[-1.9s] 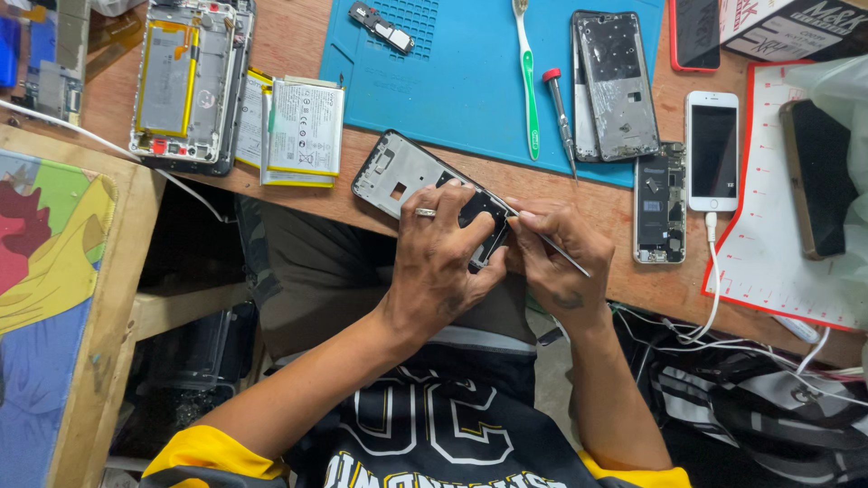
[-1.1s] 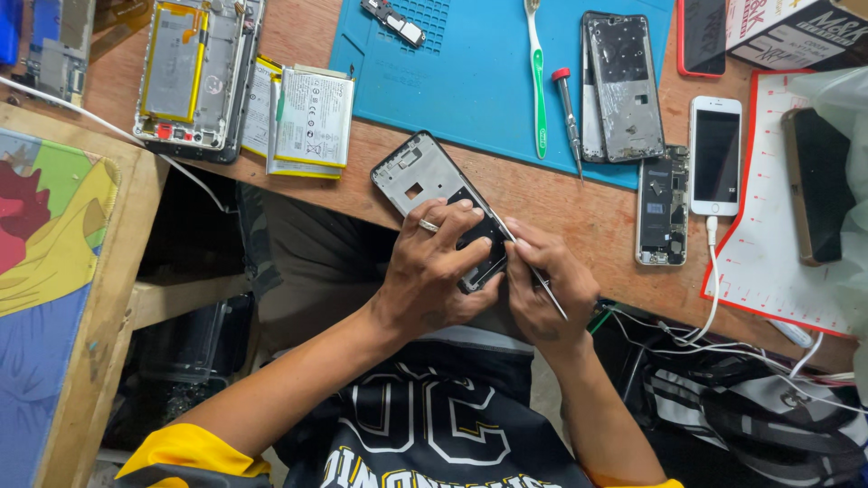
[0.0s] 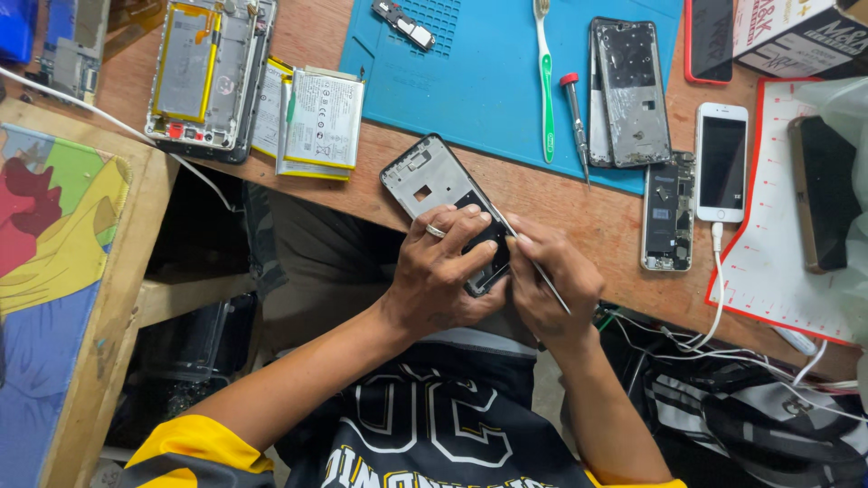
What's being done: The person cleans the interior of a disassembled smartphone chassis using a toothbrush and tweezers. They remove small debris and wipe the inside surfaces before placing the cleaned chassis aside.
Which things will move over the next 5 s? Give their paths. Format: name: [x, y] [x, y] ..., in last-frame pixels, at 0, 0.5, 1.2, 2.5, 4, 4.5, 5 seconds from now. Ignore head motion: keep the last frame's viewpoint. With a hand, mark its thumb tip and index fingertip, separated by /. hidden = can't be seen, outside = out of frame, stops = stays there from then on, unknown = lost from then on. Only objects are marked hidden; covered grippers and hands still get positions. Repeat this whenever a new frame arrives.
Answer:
silver and black phone chassis: [449, 211] [452, 213] [446, 210] [451, 217] [453, 231] [471, 213] [458, 224]
metal tweezers: [534, 263] [545, 267] [515, 213] [546, 303] [539, 226] [547, 228] [559, 258]
left hand: [503, 276]/[492, 246] [502, 277]/[491, 246] [503, 280]/[487, 250] [502, 277]/[488, 250] [469, 302]/[454, 284] [498, 238]/[468, 162] [468, 256]/[466, 180]
right hand: [512, 241]/[524, 244] [521, 246]/[530, 247] [488, 194]/[500, 194] [521, 270]/[535, 281] [518, 202]/[528, 204] [530, 206]/[538, 212] [536, 239]/[545, 242]

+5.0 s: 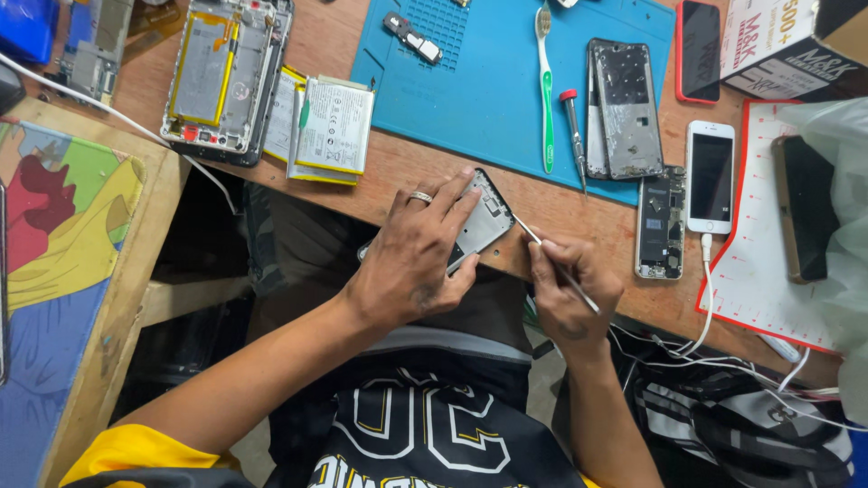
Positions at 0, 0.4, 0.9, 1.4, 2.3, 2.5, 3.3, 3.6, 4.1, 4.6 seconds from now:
silver and black phone chassis: [461, 230] [461, 233] [462, 232] [463, 232] [462, 231] [465, 224] [443, 236] [443, 236] [429, 231] [427, 240]
metal tweezers: [557, 266] [541, 256] [527, 245] [557, 287] [540, 218] [578, 245] [637, 319] hidden hidden hidden
green and white toothbrush: [547, 87] [547, 87] [547, 87] [547, 87] [547, 87] [547, 87] [547, 87] [547, 87] [547, 87] [552, 153]
left hand: [470, 262]/[470, 187] [470, 263]/[474, 193] [473, 265]/[477, 197] [473, 262]/[477, 199] [470, 262]/[479, 198] [477, 257]/[481, 191] [516, 359]/[481, 363] [443, 329]/[426, 327] [402, 268]/[389, 251] [433, 287]/[382, 219]
right hand: [536, 247]/[544, 250] [523, 235]/[533, 240] [505, 225]/[513, 223] [534, 271]/[551, 278] [520, 206]/[525, 205] [554, 235]/[565, 232] [630, 320]/[617, 309] [595, 252]/[612, 241] [553, 159]/[574, 149] [574, 200]/[573, 183]

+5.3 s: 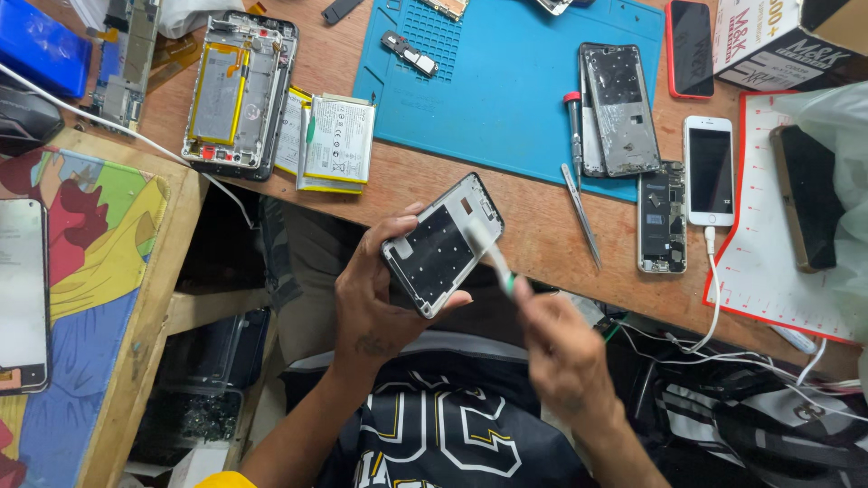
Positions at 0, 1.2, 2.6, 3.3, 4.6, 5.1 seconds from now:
silver and black phone chassis: [442, 244] [417, 269] [448, 250] [436, 244] [435, 256] [432, 249]
green and white toothbrush: [506, 278] [495, 253] [490, 229] [511, 252] [481, 217] [482, 333]
left hand: [467, 301]/[411, 220] [441, 318]/[383, 238] [397, 193]/[467, 178] [349, 181]/[455, 161] [347, 173]/[462, 167] [345, 168]/[456, 160]
right hand: [523, 329]/[512, 289] [515, 293]/[502, 252] [508, 268]/[501, 237] [522, 288]/[519, 259] [494, 245]/[492, 231] [511, 366]/[489, 335]

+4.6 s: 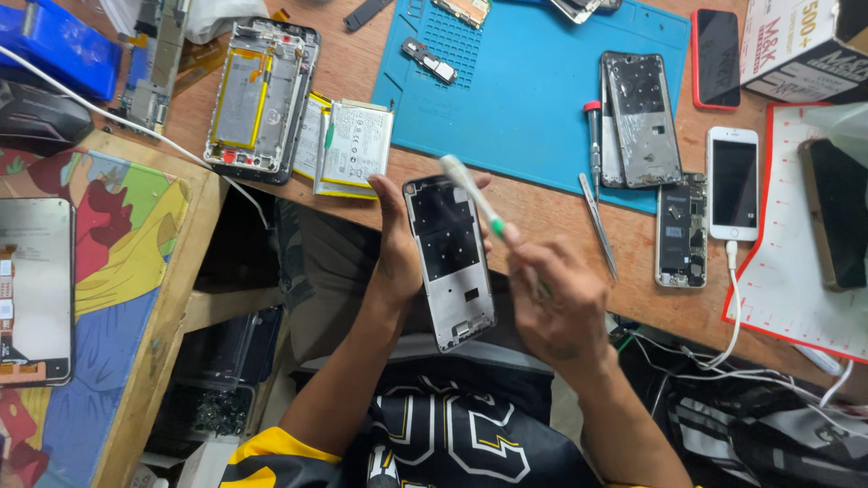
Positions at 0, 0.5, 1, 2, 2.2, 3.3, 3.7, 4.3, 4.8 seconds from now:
green and white toothbrush: [496, 225] [493, 340] [484, 318] [516, 290] [500, 230] [482, 254] [491, 260] [555, 211] [513, 177]
left hand: [366, 178]/[479, 175] [364, 173]/[473, 167] [363, 177]/[468, 166] [369, 178]/[471, 170] [377, 186]/[478, 183] [374, 188]/[476, 192] [368, 188]/[476, 183] [358, 192]/[465, 177] [365, 189]/[457, 178]
right hand: [508, 253]/[506, 239] [521, 375]/[500, 342] [505, 353]/[489, 319] [527, 319]/[524, 294] [511, 263]/[509, 236] [506, 274]/[505, 260] [509, 281]/[513, 269] [556, 238]/[561, 220] [522, 215]/[522, 181]

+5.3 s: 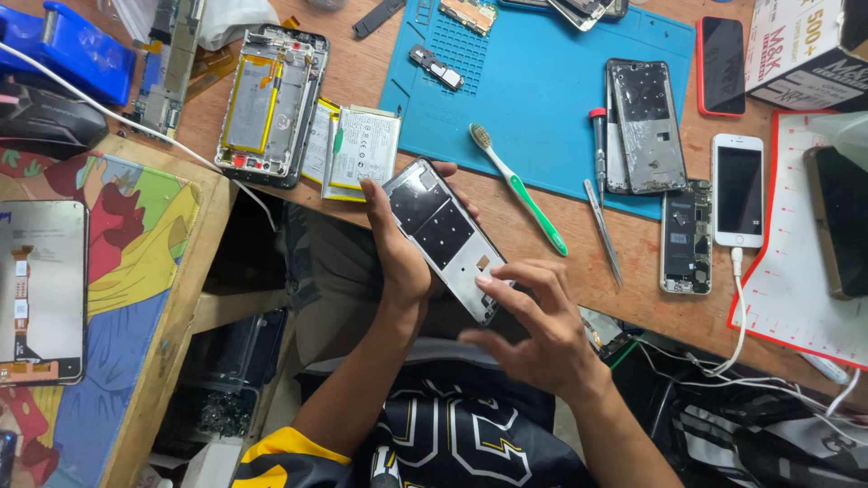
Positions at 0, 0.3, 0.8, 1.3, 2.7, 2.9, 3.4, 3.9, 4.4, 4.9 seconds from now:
silver and black phone chassis: [446, 241] [482, 209] [481, 219] [494, 244] [597, 199] [657, 135] [659, 115] [646, 124] stops
left hand: [358, 185]/[449, 170] [439, 214]/[456, 196] [457, 237]/[459, 195] [478, 242]/[479, 203] [488, 232]/[488, 200] [485, 231]/[484, 199] [484, 229]/[483, 200] [484, 229]/[485, 204] stops
right hand: [470, 333]/[489, 282] [532, 279]/[538, 245] [537, 279]/[530, 248] [549, 328]/[536, 296] [683, 250]/[594, 225] [646, 228]/[661, 178] [642, 176]/[679, 141] [615, 180]/[664, 148] [604, 181]/[654, 152] [615, 177]/[658, 148]

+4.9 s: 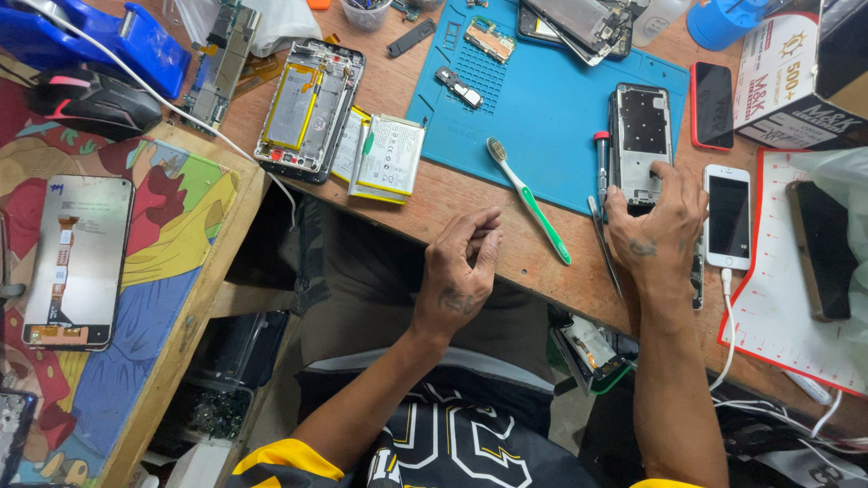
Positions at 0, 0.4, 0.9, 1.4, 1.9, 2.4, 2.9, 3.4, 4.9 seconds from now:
green and white toothbrush: [529, 199] [529, 199] [579, 166] [607, 118] [591, 121] stops
small black and silver phone module: [458, 87] [458, 87] [458, 87] [458, 87] [458, 87] [458, 87] [463, 84] outside hidden
left hand: [498, 233]/[498, 210] [497, 234]/[498, 210] [497, 235]/[497, 215] [496, 239]/[497, 219] [483, 252]/[494, 238] [385, 329]/[394, 317] [375, 337]/[386, 327] [354, 340]/[362, 329] [212, 392]/[192, 398]
right hand: [615, 193]/[654, 168] [611, 195]/[633, 179] [585, 181]/[584, 158] [595, 133]/[602, 134] [555, 225]/[579, 188] [456, 251]/[455, 251] [469, 95]/[484, 85] [555, 17]/outside [369, 372]/[358, 364]

